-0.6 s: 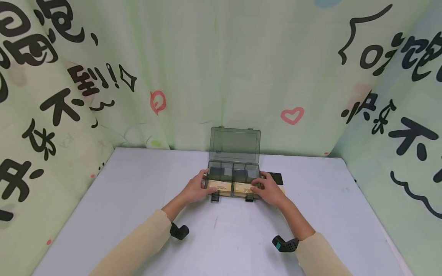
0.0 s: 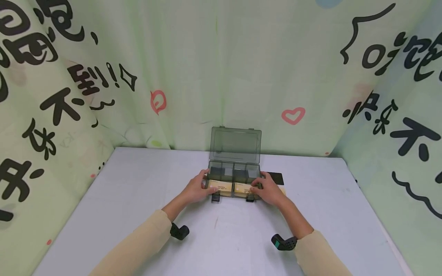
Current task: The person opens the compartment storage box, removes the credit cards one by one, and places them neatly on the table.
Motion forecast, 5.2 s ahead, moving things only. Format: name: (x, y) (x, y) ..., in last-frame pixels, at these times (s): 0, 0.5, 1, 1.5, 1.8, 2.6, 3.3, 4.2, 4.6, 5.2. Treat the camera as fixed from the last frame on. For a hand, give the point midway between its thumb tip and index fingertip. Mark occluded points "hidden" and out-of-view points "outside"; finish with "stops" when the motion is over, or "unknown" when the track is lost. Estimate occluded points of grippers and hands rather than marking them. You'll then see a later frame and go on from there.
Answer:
yellow credit card: (245, 189) (247, 188) (247, 188) (248, 187) (250, 179) (255, 174) (260, 176) (269, 179) (273, 180) (277, 182)
right hand: (256, 186) (259, 183) (260, 186) (261, 182) (264, 176) (270, 171) (275, 171) (282, 173) (286, 174) (290, 176)

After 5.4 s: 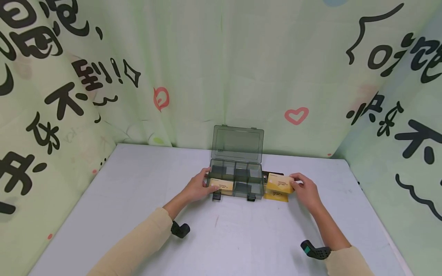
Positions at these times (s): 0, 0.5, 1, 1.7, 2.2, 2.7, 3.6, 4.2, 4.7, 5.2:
yellow credit card: (280, 183) (284, 186) (289, 189) (296, 192) (299, 194) (302, 196) (301, 197) (301, 198) stops
right hand: (294, 177) (298, 179) (303, 182) (310, 185) (313, 187) (315, 189) (313, 192) (312, 194) (305, 189) (297, 184)

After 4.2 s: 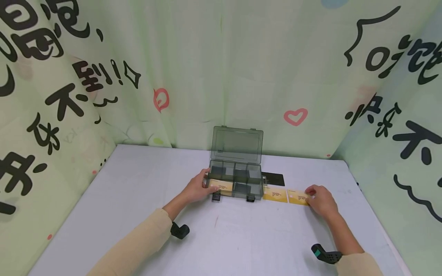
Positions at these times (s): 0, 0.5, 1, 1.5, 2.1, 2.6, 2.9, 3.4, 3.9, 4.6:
right hand: (311, 194) (304, 190) (296, 185) (289, 182) (276, 178) (266, 178) (262, 178) (256, 177) (252, 178) (247, 180)

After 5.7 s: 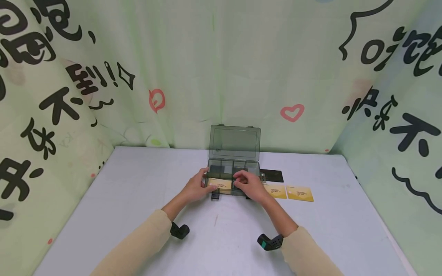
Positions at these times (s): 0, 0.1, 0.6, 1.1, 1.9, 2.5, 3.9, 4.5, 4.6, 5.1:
yellow credit card: (220, 184) (220, 184) (220, 184) (219, 185) (220, 184) (220, 183) (220, 184) (223, 176) (224, 174) (231, 177)

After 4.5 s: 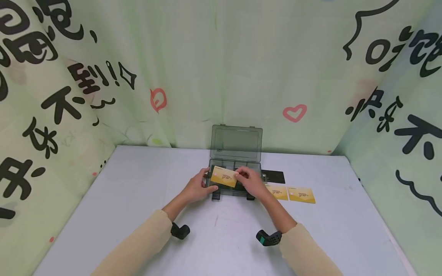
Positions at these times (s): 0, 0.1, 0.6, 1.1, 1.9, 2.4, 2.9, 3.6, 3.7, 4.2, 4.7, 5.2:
yellow credit card: (224, 176) (225, 175) (232, 178) (236, 178) (243, 177) (248, 177) (252, 177) (257, 177) (258, 176) (264, 176) (268, 176) (272, 176)
right hand: (240, 174) (241, 173) (247, 175) (251, 175) (257, 174) (263, 173) (267, 173) (272, 172) (272, 172) (278, 171) (282, 171) (286, 170)

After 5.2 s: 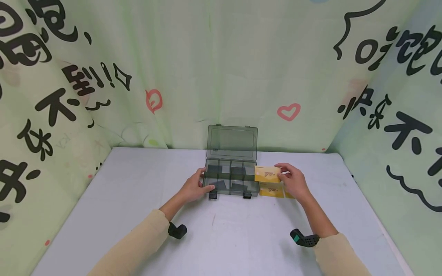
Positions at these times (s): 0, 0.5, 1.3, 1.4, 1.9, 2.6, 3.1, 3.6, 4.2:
yellow credit card: (268, 175) (272, 175) (286, 176) (287, 176) (292, 176) stops
right hand: (281, 169) (286, 169) (299, 170) (301, 170) (305, 169) (308, 170) (306, 171) stops

